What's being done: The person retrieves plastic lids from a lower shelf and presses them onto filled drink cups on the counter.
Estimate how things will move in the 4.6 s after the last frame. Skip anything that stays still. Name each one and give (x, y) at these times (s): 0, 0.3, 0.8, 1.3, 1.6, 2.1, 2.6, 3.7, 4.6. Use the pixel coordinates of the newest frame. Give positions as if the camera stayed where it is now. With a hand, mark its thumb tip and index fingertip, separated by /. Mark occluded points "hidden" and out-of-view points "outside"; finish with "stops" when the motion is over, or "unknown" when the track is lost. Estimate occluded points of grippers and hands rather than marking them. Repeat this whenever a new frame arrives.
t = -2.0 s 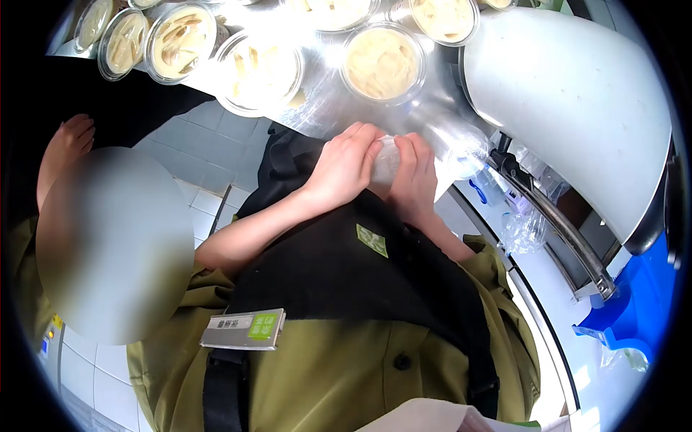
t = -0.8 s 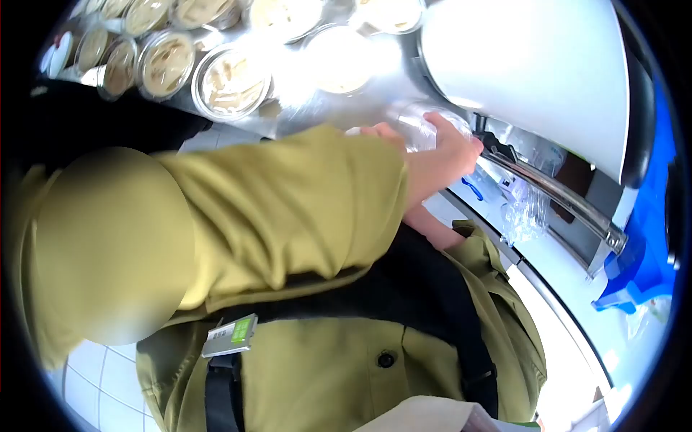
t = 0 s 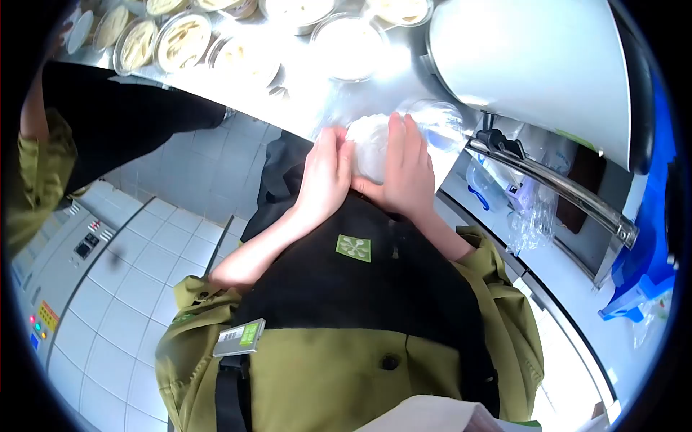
clear plastic lid: (375, 148) (379, 151) (427, 150) (426, 172) (419, 181) (406, 181) (345, 222) (150, 148) (161, 138)
left hand: (358, 151)/(351, 144) (346, 144)/(343, 152) (344, 142)/(341, 148) (398, 180)/(401, 174) (412, 199)/(418, 191) (391, 211)/(402, 199) (327, 247)/(315, 244) (139, 145)/(143, 144) (151, 137)/(153, 140)
right hand: (350, 179)/(393, 116) (363, 182)/(393, 117) (426, 191)/(438, 110) (426, 222)/(444, 117) (405, 241)/(437, 124) (372, 232)/(410, 132) (329, 242)/(350, 182) (155, 188)/(152, 94) (162, 183)/(164, 91)

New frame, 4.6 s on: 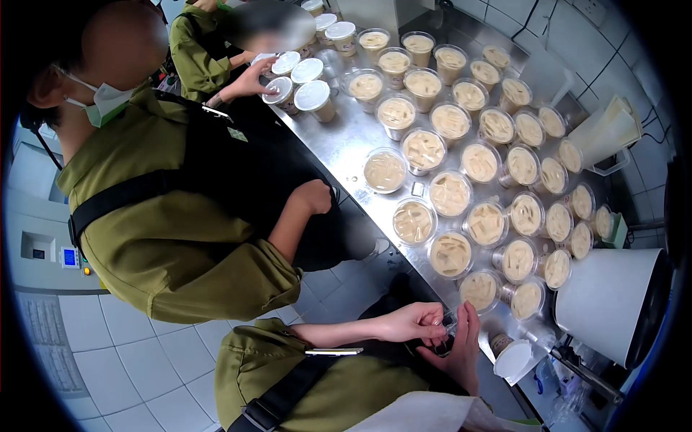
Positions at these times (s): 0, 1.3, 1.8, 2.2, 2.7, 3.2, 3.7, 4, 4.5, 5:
clear plastic lid: (446, 332) (514, 357) (510, 356) (511, 355) (514, 352) (511, 354) stops
left hand: (445, 331)/(439, 329) (501, 347)/(498, 348) (502, 346)/(500, 349) (512, 347)/(511, 342) (512, 345)/(511, 340) (503, 350)/(501, 346) (508, 347)/(510, 341) (508, 346)/(509, 341) (514, 341)/(512, 338) (503, 351)/(506, 343)
right hand: (419, 348)/(460, 308) (496, 365)/(527, 341) (492, 363)/(521, 341) stops

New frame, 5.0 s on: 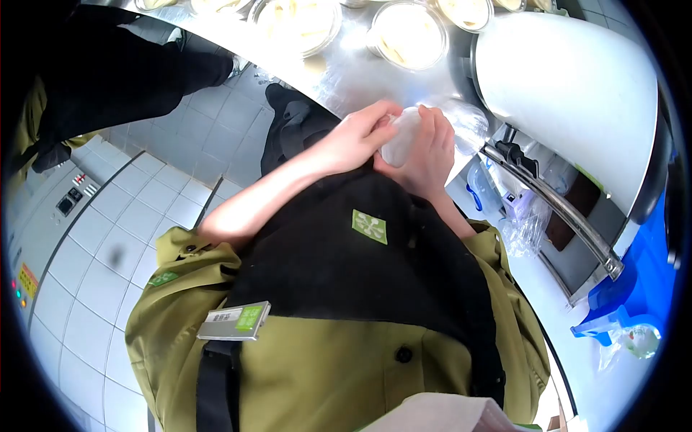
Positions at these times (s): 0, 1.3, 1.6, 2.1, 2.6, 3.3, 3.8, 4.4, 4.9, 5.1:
filled plastic drink cup: (400, 136) (421, 157) (422, 146) (472, 118) (474, 108) stops
clear plastic lid: (401, 135) (425, 153) (425, 145) (475, 114) (480, 108) stops
round white paper liner: (401, 134) (423, 153) (425, 145) (475, 114) (480, 108) stops
clear plastic lid: hidden hidden (468, 131) (468, 145) (484, 171) (466, 193) (458, 185) (495, 208) (493, 203) (491, 197)
round white paper liner: hidden hidden hidden hidden hidden hidden hidden (417, 35) (407, 30) (403, 24)
left hand: (392, 130)/(397, 117) (415, 144)/(413, 129) (402, 132)/(395, 111) (455, 94)/(450, 81) (360, 96)/(363, 100) (349, 166)/(343, 162) (353, 178)/(354, 173) (367, 41)/(363, 36) (364, 41)/(357, 44) (361, 38)/(356, 40)
right hand: (380, 149)/(420, 107) (389, 155)/(422, 120) (452, 138)/(493, 131) (442, 154)/(496, 136) (461, 181)/(517, 176) (429, 211)/(493, 159) (424, 207)/(479, 149) (470, 232)/(514, 174) (464, 229)/(509, 168) (466, 225)/(507, 163)

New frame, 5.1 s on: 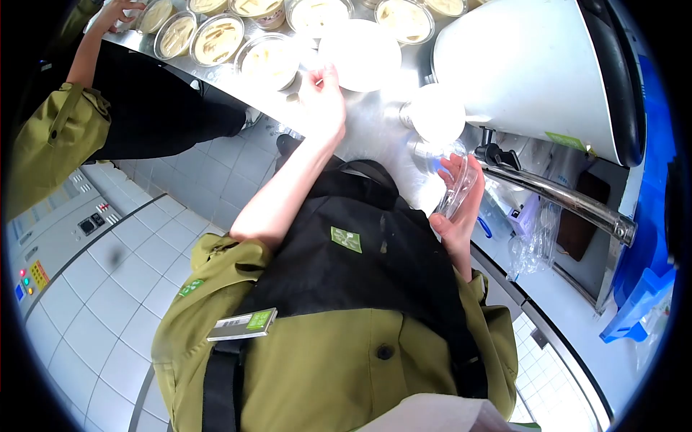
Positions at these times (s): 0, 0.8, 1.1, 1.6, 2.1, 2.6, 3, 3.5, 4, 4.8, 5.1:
filled plastic drink cup: (360, 57) (364, 113) (369, 127) (364, 129) (364, 129) (364, 129) (364, 129) (364, 129) (360, 130) stops
clear plastic lid: (456, 187) (443, 181) (395, 149) (369, 125) (350, 130) (357, 128) (360, 129) (357, 129) stops
round white paper liner: (360, 55) (365, 111) (372, 125) (362, 125) (363, 125) (355, 123) stops
left hand: (326, 73)/(325, 77) (328, 118)/(334, 121) (339, 123)/(339, 130) (334, 124)/(334, 129) (335, 119)/(331, 127) (337, 121)/(337, 128) (338, 125)/(336, 129) (335, 124)/(338, 127) (344, 116)/(340, 111) (342, 113)/(343, 103) (344, 111)/(343, 111)
right hand: (430, 215)/(471, 154) (406, 214)/(454, 142) (375, 177)/(404, 101) (358, 150)/(356, 90) (345, 162)/(351, 90) (352, 157)/(353, 97) (356, 160)/(362, 96) (352, 157)/(354, 100) (349, 152)/(353, 98) (340, 144)/(355, 100) (334, 143)/(352, 98)

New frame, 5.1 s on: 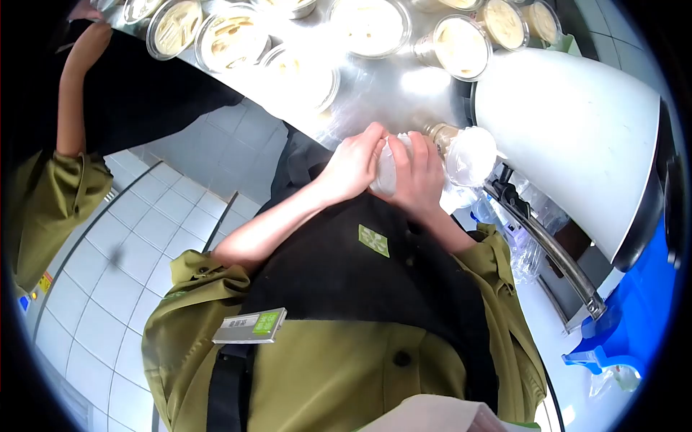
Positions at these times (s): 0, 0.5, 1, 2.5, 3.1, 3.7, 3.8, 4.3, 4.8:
filled plastic drink cup: (390, 164) (387, 168) (385, 167) (389, 162) (388, 160) (387, 162) (389, 162) (381, 159) (380, 122)
clear plastic lid: (391, 163) (389, 168) (387, 166) (390, 162) (389, 160) (388, 163) (392, 163) (384, 159) (387, 118)
round white paper liner: (391, 161) (387, 168) (386, 166) (389, 162) (388, 160) (388, 163) (392, 163) (384, 159) (387, 118)
left hand: (382, 144)/(379, 141) (384, 147)/(392, 144) (383, 142)/(386, 139) (372, 155)/(374, 146) (377, 145)/(381, 129) (368, 147)/(367, 137) (362, 150)/(360, 142) (376, 138)/(375, 133) (348, 122)/(354, 122)
right hand: (367, 177)/(395, 138) (367, 181)/(398, 138) (370, 181)/(398, 138) (373, 181)/(398, 140) (368, 178)/(407, 132) (376, 194)/(394, 134) (374, 194)/(413, 140) (369, 181)/(390, 134) (392, 141)/(386, 98)

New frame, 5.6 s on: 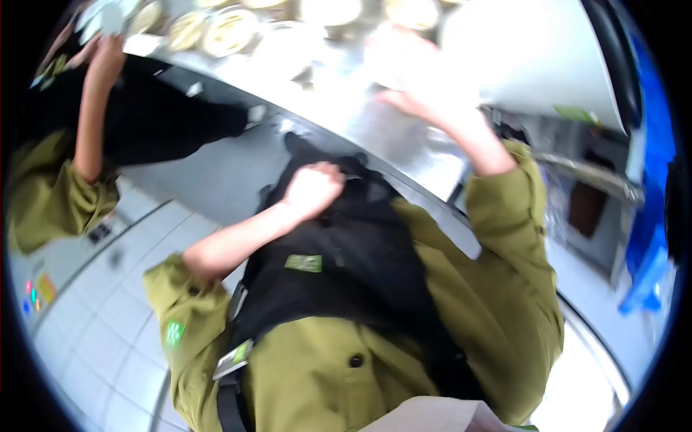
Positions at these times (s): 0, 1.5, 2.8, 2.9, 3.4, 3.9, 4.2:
filled plastic drink cup: (283, 51) (283, 51) (273, 56) (282, 61) (342, 120) (399, 132) (393, 129)
clear plastic lid: hidden (473, 152) (448, 135) (451, 142) (457, 169) (456, 169) (437, 153)
round white paper liner: hidden (336, 132) (281, 57) (288, 63) (343, 125) (400, 130) (398, 129)
left hand: (331, 187)/(328, 184) (316, 157)/(319, 151) (255, 77)/(259, 77) (260, 85)/(263, 86) (308, 134)/(310, 134) (372, 130)/(374, 132) (369, 137)/(365, 144)
right hand: (380, 89)/(371, 47) (459, 168)/(503, 146) (416, 160)/(465, 96) (419, 162)/(469, 100) (428, 197)/(467, 132) (441, 202)/(462, 128) (431, 180)/(432, 103)

